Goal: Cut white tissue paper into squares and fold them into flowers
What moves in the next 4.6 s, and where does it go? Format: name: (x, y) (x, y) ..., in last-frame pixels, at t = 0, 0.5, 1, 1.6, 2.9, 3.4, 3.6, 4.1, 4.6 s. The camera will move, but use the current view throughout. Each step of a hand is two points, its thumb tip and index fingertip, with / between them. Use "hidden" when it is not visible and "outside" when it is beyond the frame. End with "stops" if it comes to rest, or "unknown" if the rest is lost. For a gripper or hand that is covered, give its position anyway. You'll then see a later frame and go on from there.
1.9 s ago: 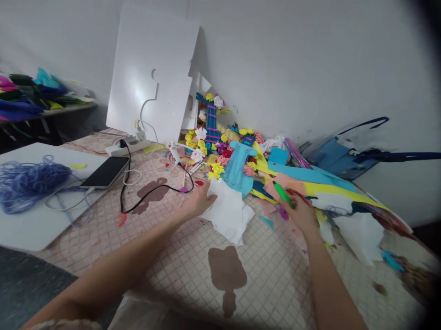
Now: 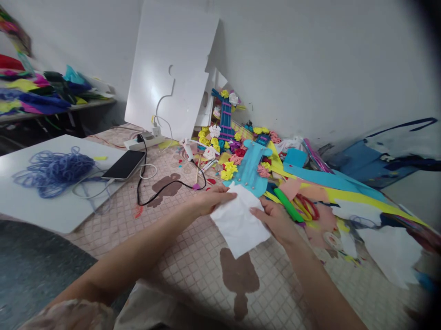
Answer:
white tissue paper square: (240, 221) (243, 203) (251, 205) (247, 211) (247, 223) (246, 218) (248, 213) (252, 206) (248, 207)
left hand: (238, 193)/(237, 196) (235, 189)/(232, 189) (233, 192)/(233, 189) (239, 198)/(235, 195) (244, 208)/(238, 206) (243, 207)/(238, 201) (243, 198)/(238, 193) (244, 198)/(234, 199) (244, 199)/(236, 202)
right hand: (253, 207)/(246, 200) (259, 199)/(255, 192) (269, 204)/(264, 203) (268, 204)/(263, 200) (253, 210)/(254, 216) (253, 207)/(253, 212) (254, 205)/(254, 208) (260, 201)/(259, 203) (256, 201)/(256, 204)

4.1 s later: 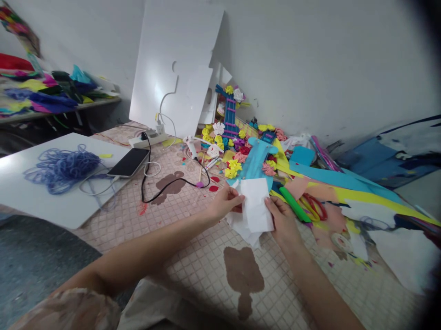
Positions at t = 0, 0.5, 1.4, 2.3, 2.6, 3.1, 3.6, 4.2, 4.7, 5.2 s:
white tissue paper square: (257, 205) (253, 206) (253, 206) (252, 211) (247, 214) (246, 221) (245, 223) (244, 225) (244, 226) (244, 219)
left hand: (249, 197)/(238, 197) (249, 198)/(240, 201) (250, 201)/(239, 203) (251, 203)/(245, 202) (250, 200)/(241, 201) (254, 206)/(247, 207) (255, 206)/(246, 204) (252, 201)/(244, 202) (256, 202)/(248, 200) (250, 195)/(241, 200)
right hand: (265, 200)/(264, 202) (262, 200)/(262, 203) (261, 200)/(257, 196) (264, 201)/(262, 199) (260, 204)/(258, 197) (260, 206)/(260, 206) (260, 206)/(262, 206) (258, 206)/(261, 206) (257, 207)/(261, 197) (260, 204)/(255, 198)

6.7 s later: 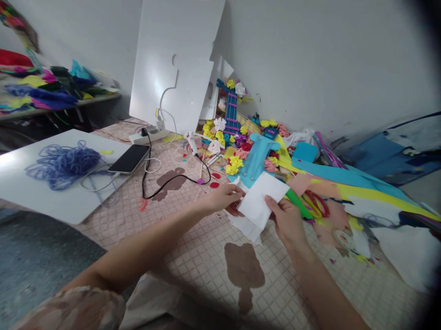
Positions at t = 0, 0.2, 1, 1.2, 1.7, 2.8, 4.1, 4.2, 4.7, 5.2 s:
white tissue paper square: (262, 199) (265, 198) (261, 200) (262, 197) (259, 198) (252, 192) (238, 229) (237, 232) (245, 223) (230, 242)
left hand: (248, 196)/(245, 199) (248, 192)/(242, 196) (251, 201)/(244, 204) (251, 201)/(242, 203) (251, 205)/(253, 198) (248, 194)/(248, 185) (244, 207)/(238, 209) (243, 213)/(237, 216) (238, 204)/(231, 207) (222, 224)/(216, 223)
right hand: (266, 198)/(264, 199) (268, 196)/(265, 197) (266, 196)/(260, 195) (261, 199)/(257, 196) (256, 203)/(253, 200) (261, 199)/(260, 205) (245, 214)/(245, 221) (244, 216)/(244, 223) (255, 212)/(256, 221) (243, 232)/(250, 241)

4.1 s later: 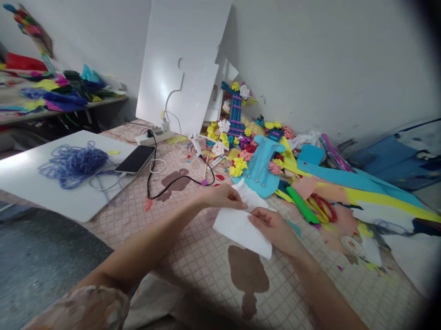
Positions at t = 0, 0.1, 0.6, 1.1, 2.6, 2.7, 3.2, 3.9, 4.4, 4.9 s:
white tissue paper square: (242, 232) (241, 235) (250, 226) (234, 245) stops
white tissue paper square: (252, 198) (252, 198) (252, 198) (252, 198) (249, 206) (250, 206) (258, 200) (242, 202) (254, 197) (254, 199)
left hand: (248, 209)/(242, 211) (248, 216)/(241, 218) (243, 206)/(235, 209) (226, 226)/(220, 225) (231, 186)/(233, 186) (234, 194)/(235, 187) (244, 196)/(240, 180) (241, 180)/(235, 179) (242, 176)/(242, 184) (237, 183)/(237, 183)
right hand: (249, 217)/(249, 223) (248, 218)/(248, 225) (259, 215)/(261, 224) (247, 235)/(254, 244) (262, 199)/(266, 201) (266, 198)/(267, 200) (276, 192)/(276, 194) (283, 192)/(262, 191) (267, 193)/(265, 189) (270, 199)/(270, 195)

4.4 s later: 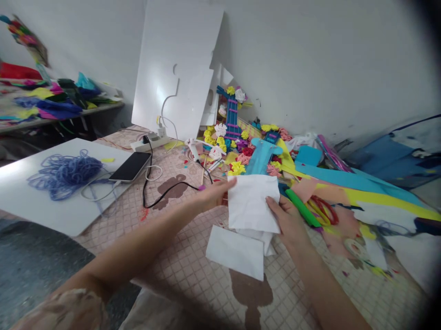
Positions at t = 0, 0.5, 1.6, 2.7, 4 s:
white tissue paper square: (253, 204) (254, 206) (249, 207) (244, 208) (243, 203)
left hand: (240, 182)/(240, 190) (236, 189)/(236, 189) (243, 204)/(242, 197) (251, 204)/(248, 206) (248, 205)/(243, 207)
right hand: (267, 199)/(265, 194) (270, 205)/(270, 200) (261, 203)/(259, 197) (255, 206)/(252, 203) (252, 206)/(255, 210)

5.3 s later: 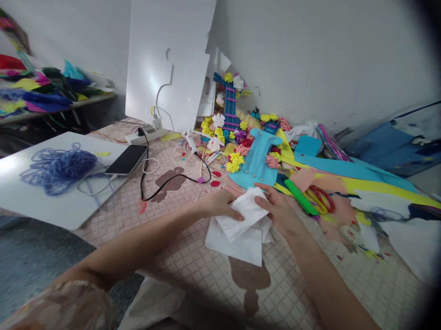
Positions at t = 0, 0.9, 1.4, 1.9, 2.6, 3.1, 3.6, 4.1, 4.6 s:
white tissue paper square: (243, 214) (235, 240) stops
white tissue paper square: (266, 229) (266, 229) (266, 229) (266, 229) (266, 229) (266, 229) (266, 229) (266, 229) (258, 209)
left hand: (244, 221)/(239, 217) (223, 231)/(220, 230) (220, 228)/(221, 216) (219, 227)/(221, 215) (227, 249)/(235, 231) (218, 256)/(230, 229) (208, 262)/(223, 236) (242, 261)/(265, 261) (237, 279)/(262, 264)
right hand: (256, 197)/(255, 187) (253, 232)/(256, 234) (255, 236)/(256, 221) (233, 262)/(228, 230) (246, 264)/(245, 234) (248, 266)/(248, 233) (261, 304)/(249, 265) (280, 284)/(263, 258) (265, 197)/(269, 200)

